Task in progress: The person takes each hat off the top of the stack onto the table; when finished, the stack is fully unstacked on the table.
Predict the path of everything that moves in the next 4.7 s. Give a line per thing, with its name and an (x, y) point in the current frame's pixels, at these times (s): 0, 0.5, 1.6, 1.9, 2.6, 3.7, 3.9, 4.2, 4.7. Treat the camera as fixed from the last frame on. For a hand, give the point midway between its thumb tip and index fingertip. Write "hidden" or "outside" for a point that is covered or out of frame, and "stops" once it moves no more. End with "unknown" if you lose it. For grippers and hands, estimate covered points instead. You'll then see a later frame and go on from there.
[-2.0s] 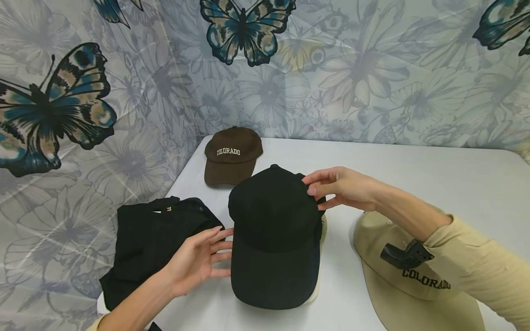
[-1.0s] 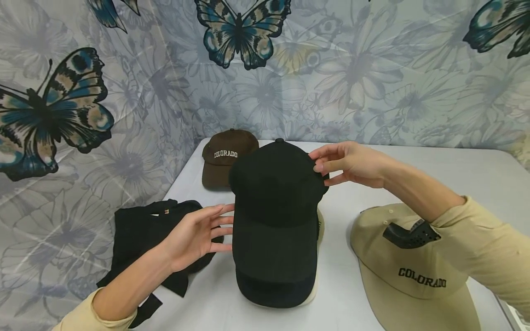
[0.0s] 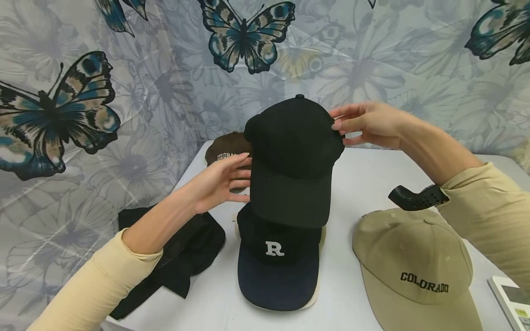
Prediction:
plain black cap: (292, 160) (295, 139) (290, 136) (287, 141) (283, 152) (285, 157) (286, 158) stops
left hand: (258, 157) (265, 137) (266, 131) (263, 136) (263, 149) (266, 153) stops
right hand: (340, 123) (341, 104) (328, 109) (324, 114) (315, 127) (318, 127) (321, 129) stops

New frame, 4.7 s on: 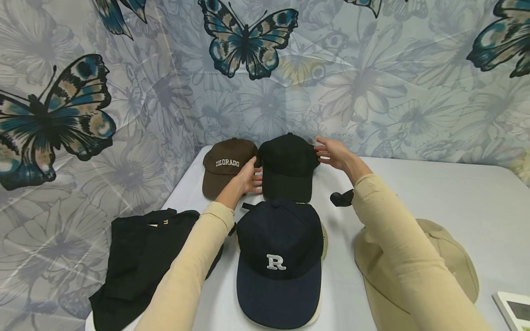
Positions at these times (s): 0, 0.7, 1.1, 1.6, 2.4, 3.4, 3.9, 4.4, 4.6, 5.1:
left hand: (266, 163) (259, 151) (255, 147) (242, 166) (235, 207) (242, 248) (244, 256) stops
right hand: (325, 138) (329, 138) (327, 144) (324, 159) (320, 184) (315, 207) (314, 208) (308, 215) (308, 220) (306, 221)

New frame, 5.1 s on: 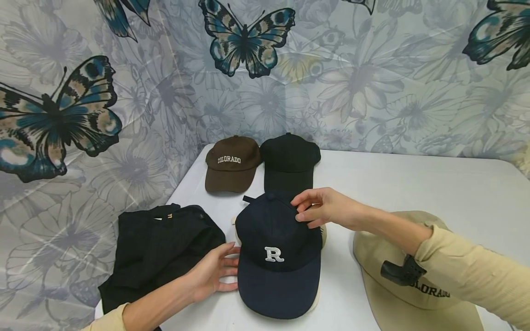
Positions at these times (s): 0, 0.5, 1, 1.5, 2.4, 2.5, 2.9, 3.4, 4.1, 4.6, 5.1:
navy cap with white R: (279, 255) (279, 254) (279, 254) (279, 254) (280, 254) (280, 254) (279, 255) (280, 250) (284, 245) (288, 236) (296, 222)
left hand: (244, 248) (244, 249) (244, 250) (244, 249) (244, 250) (245, 249) (245, 247) (243, 245) (246, 241) (248, 233) (256, 218)
right hand: (303, 213) (304, 214) (305, 214) (305, 214) (308, 216) (308, 216) (311, 215) (314, 211) (322, 205) (327, 198) (339, 184)

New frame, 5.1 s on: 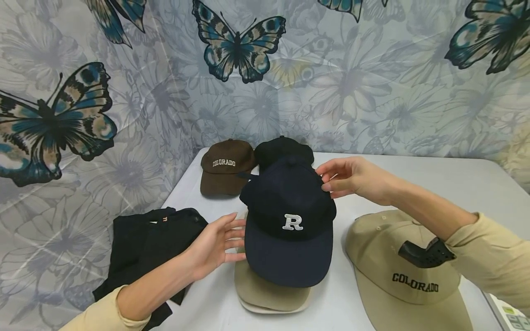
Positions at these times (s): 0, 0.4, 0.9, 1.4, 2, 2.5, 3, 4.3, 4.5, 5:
navy cap with white R: (289, 222) (300, 209) (313, 191) (325, 175) (340, 164) (349, 160) (355, 163) (361, 165) stops
left hand: (249, 218) (262, 207) (278, 188) (293, 174) (311, 163) (319, 159) (328, 163) (329, 165) (330, 165) (324, 171)
right hand: (329, 183) (340, 173) (355, 158) (368, 144) (381, 133) (390, 131) (392, 136) (395, 139) (396, 141) (391, 144)

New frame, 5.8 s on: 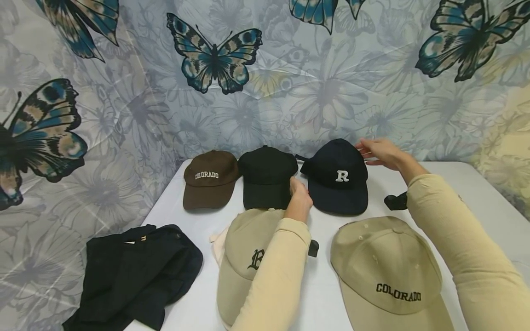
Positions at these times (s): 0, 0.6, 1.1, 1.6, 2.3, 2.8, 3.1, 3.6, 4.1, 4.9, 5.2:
khaki cap with black gothic R: (243, 263) (243, 263) (243, 263) (243, 263) (243, 263) (243, 263) (243, 263) (243, 263) (243, 263) (228, 274) (229, 274)
left hand: (304, 181) (301, 181) (299, 163) (293, 144) (275, 149) (267, 170) (257, 182) (237, 208) (227, 231) (228, 246) (228, 247)
right hand: (366, 142) (368, 143) (367, 140) (347, 142) (310, 174) (302, 199) (298, 211) (296, 219) (294, 224) stops

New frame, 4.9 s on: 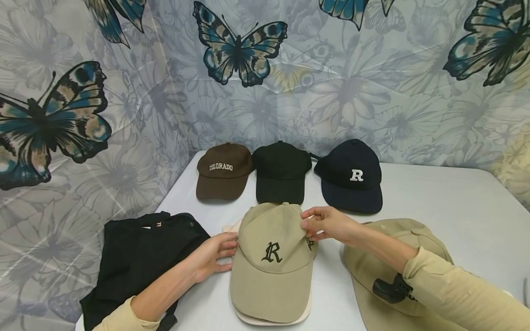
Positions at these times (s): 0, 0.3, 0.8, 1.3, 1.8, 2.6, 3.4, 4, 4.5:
left hand: (244, 239) (243, 240) (242, 245) (243, 246) (244, 252) (245, 257) (244, 258) stops
right hand: (309, 224) (309, 224) (308, 223) (310, 221) (311, 226) (313, 226) (314, 230) (318, 236) (317, 239)

